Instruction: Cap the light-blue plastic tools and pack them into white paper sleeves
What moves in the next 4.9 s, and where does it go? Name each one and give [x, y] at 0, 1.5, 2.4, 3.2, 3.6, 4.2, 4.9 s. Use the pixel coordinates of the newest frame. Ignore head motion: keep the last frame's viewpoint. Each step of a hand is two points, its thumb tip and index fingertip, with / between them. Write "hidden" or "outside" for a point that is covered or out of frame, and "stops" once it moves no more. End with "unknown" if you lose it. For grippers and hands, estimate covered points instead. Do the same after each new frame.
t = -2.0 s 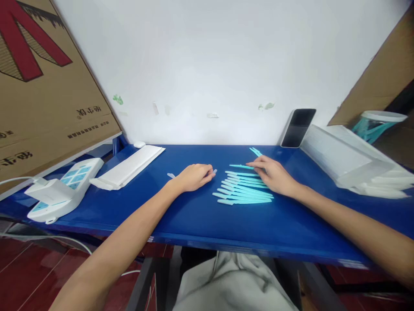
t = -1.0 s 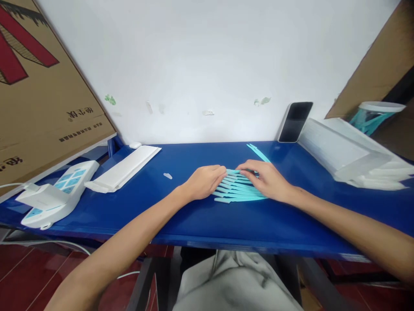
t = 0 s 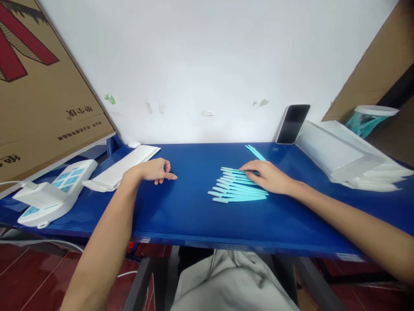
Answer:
bunch of light-blue plastic tools: [239, 187] [234, 191] [228, 182] [275, 152] [264, 160] [255, 161] [256, 158]
white paper sleeve: [123, 167] [123, 167] [123, 167] [123, 167] [121, 168] [126, 158] [189, 184]
left hand: [180, 181]/[167, 177] [230, 214]/[236, 178] [229, 191]/[231, 179] [195, 157]/[195, 146] [152, 152]/[138, 147] [147, 146]/[128, 139] [201, 166]/[197, 156]
right hand: [246, 173]/[237, 173] [243, 207]/[232, 180] [237, 191]/[229, 183] [251, 153]/[262, 160] [242, 164]/[252, 169] [237, 170]/[248, 172] [244, 159]/[248, 170]

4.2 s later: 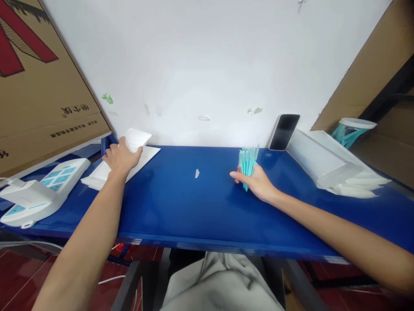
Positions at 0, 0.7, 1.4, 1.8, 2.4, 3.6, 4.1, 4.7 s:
bunch of light-blue plastic tools: [247, 165] [248, 162] [251, 166] [239, 171] [253, 164] [235, 173] [239, 183] [213, 116]
white paper sleeve: [121, 158] [183, 186] [175, 153] [194, 151] [207, 155] [195, 171] [205, 186] [201, 161]
left hand: [143, 147]/[124, 140] [195, 168]/[193, 158] [159, 140]/[158, 145] [187, 147]/[185, 146] [204, 166]/[201, 173] [209, 180]/[209, 162] [227, 196]/[224, 178] [214, 144]/[211, 144]
right hand: [230, 173]/[241, 176] [236, 164]/[241, 174] [233, 172]/[244, 177] [224, 179]/[223, 178] [235, 165]/[249, 171] [245, 176]/[246, 176] [244, 185]/[235, 181] [263, 98]/[246, 78]

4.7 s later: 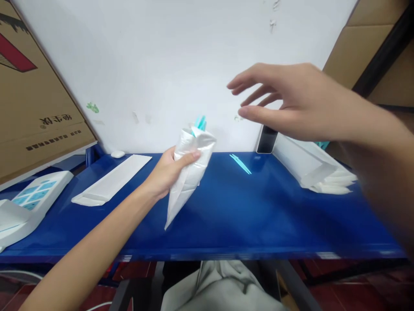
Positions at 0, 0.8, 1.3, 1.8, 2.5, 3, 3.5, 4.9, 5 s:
white paper sleeve: [190, 171] [308, 227] [314, 151] [307, 153] [301, 158] stops
clear plastic jar of tools: [322, 144] [322, 144] [322, 144] [322, 144] [322, 144] [326, 130] [231, 159] [159, 191] [157, 198]
round white jar lid: [330, 126] [330, 126] [330, 126] [330, 126] [330, 126] [334, 114] [238, 138] [192, 172] [196, 185]
left hand: [202, 153]/[200, 152] [321, 228]/[331, 214] [285, 228]/[287, 221] [262, 144]/[256, 139] [252, 145]/[250, 142] [250, 174]/[235, 182] [231, 181]/[217, 142] [155, 170]/[189, 184] [156, 178]/[188, 190]

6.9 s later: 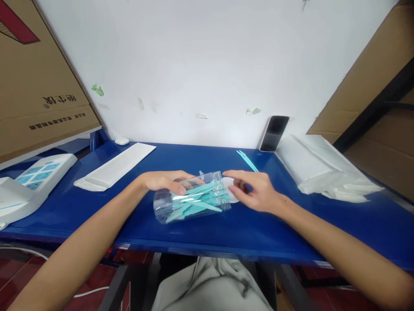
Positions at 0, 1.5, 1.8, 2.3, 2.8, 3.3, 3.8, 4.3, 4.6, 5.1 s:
clear plastic jar of tools: [191, 199] [172, 182] [173, 182] [173, 183] [166, 174] [184, 194] [196, 201] [198, 202] [199, 203] [201, 203]
round white jar lid: [232, 189] [223, 190] stops
light-blue plastic tool: [248, 161] [248, 161] [248, 161] [249, 160] [251, 159] [210, 185] hidden hidden hidden hidden
left hand: [185, 195]/[206, 189] [166, 169]/[184, 179] [167, 169]/[185, 178] [172, 171]/[186, 176] [161, 166]/[176, 169] [179, 188]/[197, 187] [189, 189]/[207, 198] [193, 189]/[210, 202] [192, 192]/[211, 203] [196, 193]/[213, 200]
right hand: [232, 186]/[223, 177] [242, 163]/[241, 163] [243, 163]/[241, 162] [252, 163]/[253, 164] [261, 164]/[261, 168] [225, 185]/[220, 185] [224, 201]/[209, 204] [226, 198]/[220, 194] [229, 189]/[229, 195] [230, 196]/[226, 205]

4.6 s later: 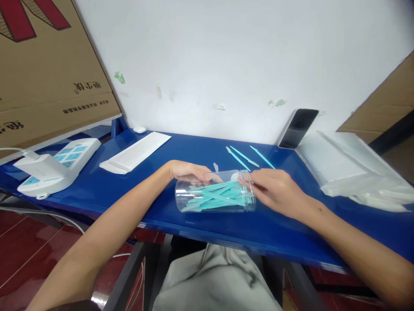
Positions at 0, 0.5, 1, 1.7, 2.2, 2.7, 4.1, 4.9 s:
clear plastic jar of tools: [214, 193] [216, 193] [216, 192] [217, 194] [215, 192] [207, 184] [187, 134] [188, 133]
small bunch of light-blue plastic tools: hidden hidden hidden hidden [219, 195] [226, 174] [243, 155] [244, 157]
left hand: [210, 180]/[225, 193] [212, 182]/[227, 191] [212, 181]/[226, 190] [215, 187]/[227, 194] [213, 183]/[227, 190] [203, 169]/[218, 184] [195, 145]/[185, 126] [213, 169]/[217, 167]
right hand: [247, 181]/[245, 188] [246, 189]/[241, 198] [247, 193]/[228, 195] [236, 200]/[227, 200] [246, 192]/[233, 192] [253, 177]/[240, 176] [253, 162]/[250, 160] [266, 159]/[261, 158]

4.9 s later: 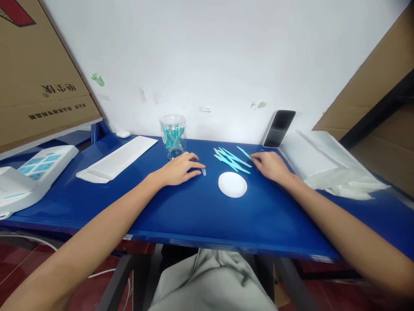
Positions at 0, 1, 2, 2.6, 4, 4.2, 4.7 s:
small clear cap: [204, 171] [204, 163] [215, 166] [216, 163] hidden hidden hidden
light-blue plastic tool: [246, 155] [234, 160] [226, 166] [226, 165] [226, 169] stops
left hand: [201, 172]/[206, 169] [206, 161]/[202, 161] [215, 167]/[212, 171] [205, 160]/[198, 168] [214, 172]/[217, 169] [211, 169]/[215, 163] [214, 174]/[218, 160]
right hand: [253, 159]/[248, 159] [239, 165]/[234, 163] [236, 168]/[231, 167] [235, 167]/[231, 167] [239, 168]/[232, 169] stops

